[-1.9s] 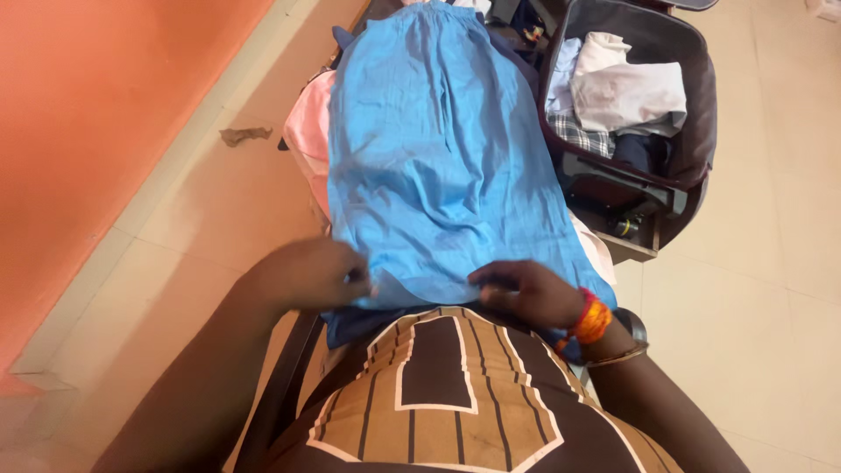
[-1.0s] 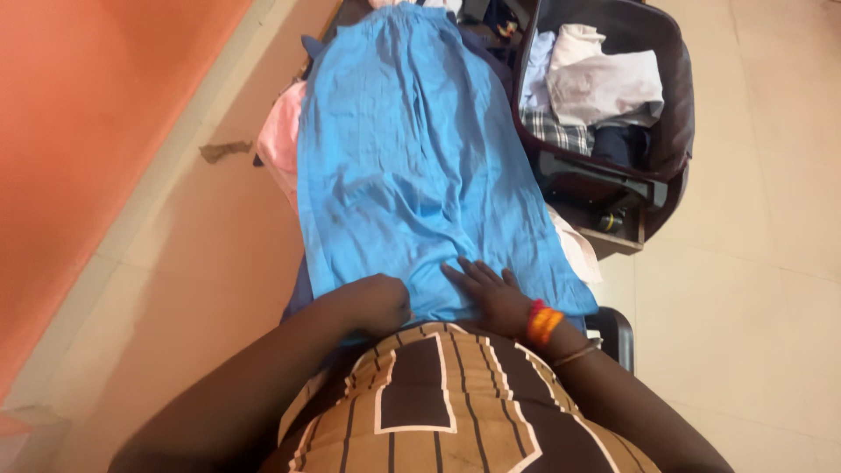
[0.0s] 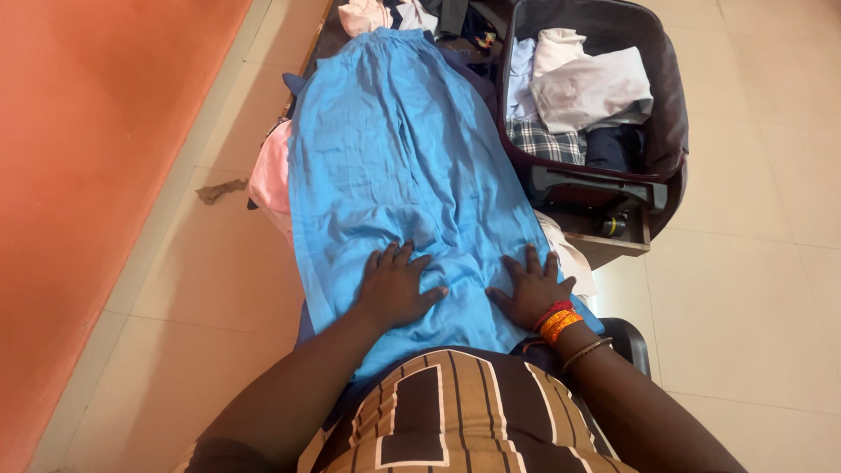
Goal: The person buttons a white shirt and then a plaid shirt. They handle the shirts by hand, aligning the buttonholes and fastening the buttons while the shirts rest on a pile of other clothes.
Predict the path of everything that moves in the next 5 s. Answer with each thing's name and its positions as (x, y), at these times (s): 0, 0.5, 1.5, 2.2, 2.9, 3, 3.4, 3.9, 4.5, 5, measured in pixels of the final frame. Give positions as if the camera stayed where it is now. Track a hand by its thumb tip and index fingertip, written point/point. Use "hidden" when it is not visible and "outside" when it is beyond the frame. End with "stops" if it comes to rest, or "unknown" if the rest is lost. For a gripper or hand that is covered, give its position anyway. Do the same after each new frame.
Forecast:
white button-up shirt: (591, 89) (591, 89) (591, 89) (570, 103) (508, 78) (511, 72) (509, 32) stops
plaid shirt: (547, 142) (547, 142) (547, 142) (547, 142) (547, 142) (547, 142) (547, 142) (547, 142) (547, 142) (520, 137)
black garment: hidden hidden hidden hidden (577, 100) (577, 100) (577, 100) (574, 74) (555, 45) (555, 45)
left hand: (444, 292)/(428, 255) (443, 291)/(427, 254) (445, 277)/(423, 228) (447, 281)/(429, 246) stops
right hand: (489, 294)/(506, 256) (488, 293)/(505, 257) (491, 294)/(504, 254) (599, 110)/(596, 121) (527, 153)/(522, 155) (533, 144)/(529, 145) (546, 152)/(553, 144) (565, 140)/(595, 119) (546, 158)/(552, 146) (535, 207)/(528, 170)

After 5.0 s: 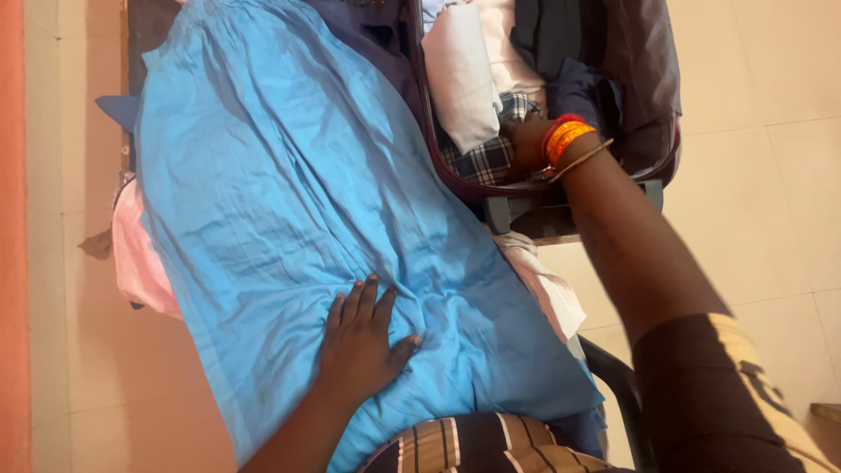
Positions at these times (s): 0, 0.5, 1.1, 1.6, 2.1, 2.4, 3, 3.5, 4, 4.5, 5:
white button-up shirt: (463, 75) (463, 75) (463, 75) (463, 75) (463, 75) outside hidden hidden outside outside outside
plaid shirt: (489, 148) (492, 102) (516, 76) (480, 121) (504, 139) stops
left hand: (416, 339)/(390, 289) (414, 337)/(390, 288) (417, 340)/(390, 291) (419, 339)/(391, 291) (421, 339)/(395, 290) (425, 337)/(397, 287) (426, 297)/(397, 252) (297, 269)/(356, 232) (310, 261)/(276, 239) (299, 253)/(307, 242) (280, 257)/(282, 241)
right hand: (508, 184)/(494, 126) (522, 90)/(524, 77) (557, 62)/(555, 48) (515, 132)/(511, 119) (502, 70)/(503, 28) (489, 51)/outside (555, 43)/(542, 14) (503, 214)/(475, 213) (627, 176)/(640, 173) (559, 226)/(556, 222) (591, 223)/(607, 214)

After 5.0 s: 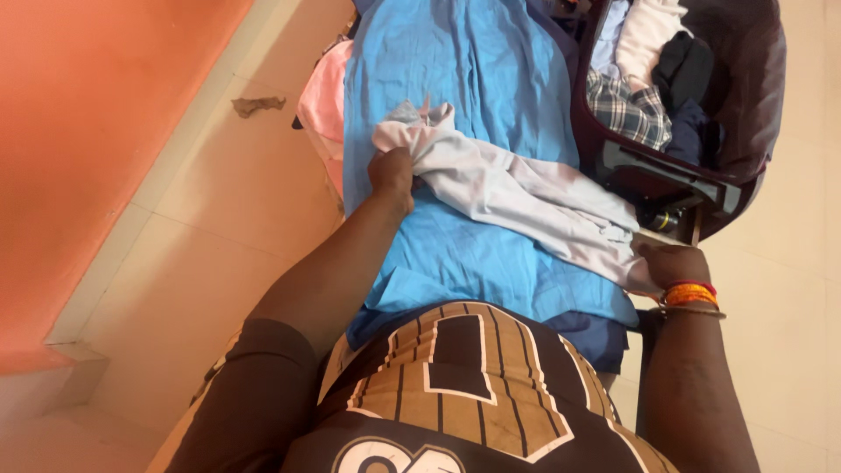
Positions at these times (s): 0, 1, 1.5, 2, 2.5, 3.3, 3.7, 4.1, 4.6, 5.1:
white button-up shirt: (506, 191) (530, 208) (506, 186) (522, 203) (511, 213) (512, 211) (515, 212) (517, 210) (514, 221) (511, 222)
left hand: (405, 151)/(407, 147) (405, 175)/(390, 171) (503, 222)/(507, 215) (503, 244)/(497, 233) (517, 198)/(523, 190) (515, 217)/(516, 200) (522, 216)/(518, 199) (534, 221)/(521, 217) (524, 237)/(524, 230) (526, 242)/(521, 233)
right hand: (634, 244)/(649, 246) (665, 274)/(670, 265) (626, 217)/(619, 195) (665, 191)/(688, 170) (575, 205)/(554, 197) (541, 222)/(530, 201) (533, 232)/(542, 199) (527, 241)/(530, 210) (527, 240)/(526, 224) (526, 241)/(529, 235)

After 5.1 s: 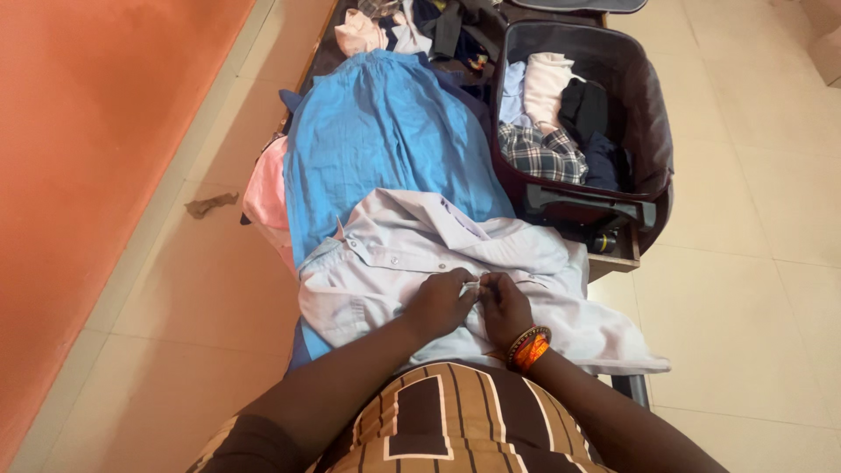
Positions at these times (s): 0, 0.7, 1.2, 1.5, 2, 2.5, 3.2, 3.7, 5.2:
left hand: (478, 290)/(473, 282) (468, 293)/(465, 282) (471, 299)/(467, 286) (468, 299)/(466, 285) (471, 296)/(462, 275) (476, 289)/(466, 282) (468, 286)/(465, 282) (451, 261)/(447, 259) (477, 287)/(474, 286)

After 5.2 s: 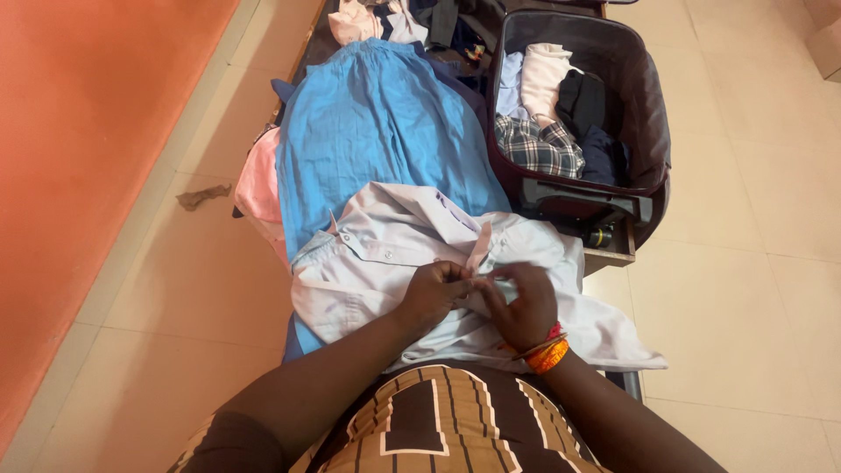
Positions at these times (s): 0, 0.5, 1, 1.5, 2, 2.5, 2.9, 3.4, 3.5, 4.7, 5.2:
left hand: (473, 280)/(470, 279) (471, 281)/(470, 282) (471, 285)/(469, 286) (474, 289)/(469, 287) (470, 281)/(467, 282) (471, 292)/(467, 281) (460, 288)/(454, 278) (477, 291)/(483, 282) (489, 327)/(497, 318) (395, 218)/(413, 231) (459, 251)/(454, 226)
right hand: (480, 284)/(495, 275) (484, 285)/(486, 286) (479, 288)/(480, 278) (482, 286)/(484, 279) (477, 288)/(482, 280) (478, 286)/(479, 282) (476, 291)/(469, 288) (546, 257)/(548, 245) (539, 263)/(529, 251) (557, 228)/(564, 230) (476, 253)/(471, 237)

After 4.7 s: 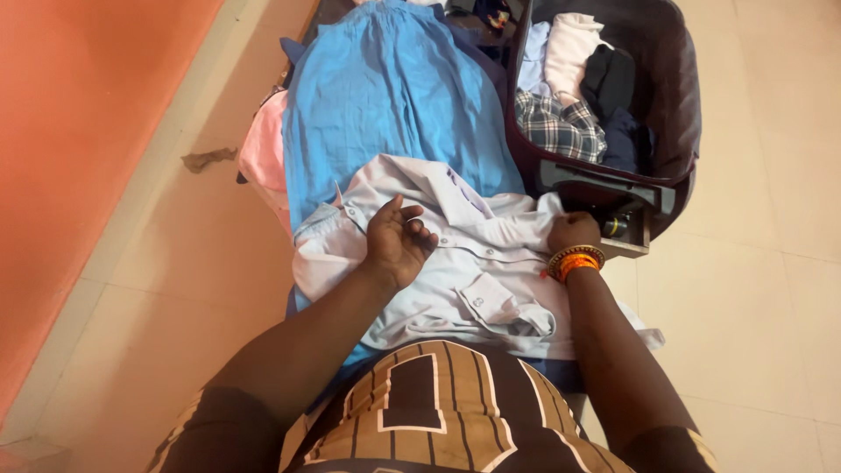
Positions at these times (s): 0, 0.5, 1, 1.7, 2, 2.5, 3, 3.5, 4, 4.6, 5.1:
left hand: (398, 197)/(415, 211) (461, 234)/(458, 208) (455, 247)/(454, 229) (458, 262)/(467, 255) (464, 265)/(456, 262) (466, 269)/(464, 263) (460, 270)/(468, 262) (464, 266)/(465, 256) (470, 266)/(464, 260) stops
right hand: (561, 215)/(568, 217) (478, 236)/(474, 221) (478, 241)/(478, 248) (488, 250)/(484, 253) (470, 262)/(467, 266) (481, 256)/(477, 263) (482, 255)/(467, 262) (478, 254)/(470, 264) (479, 254)/(473, 262) stops

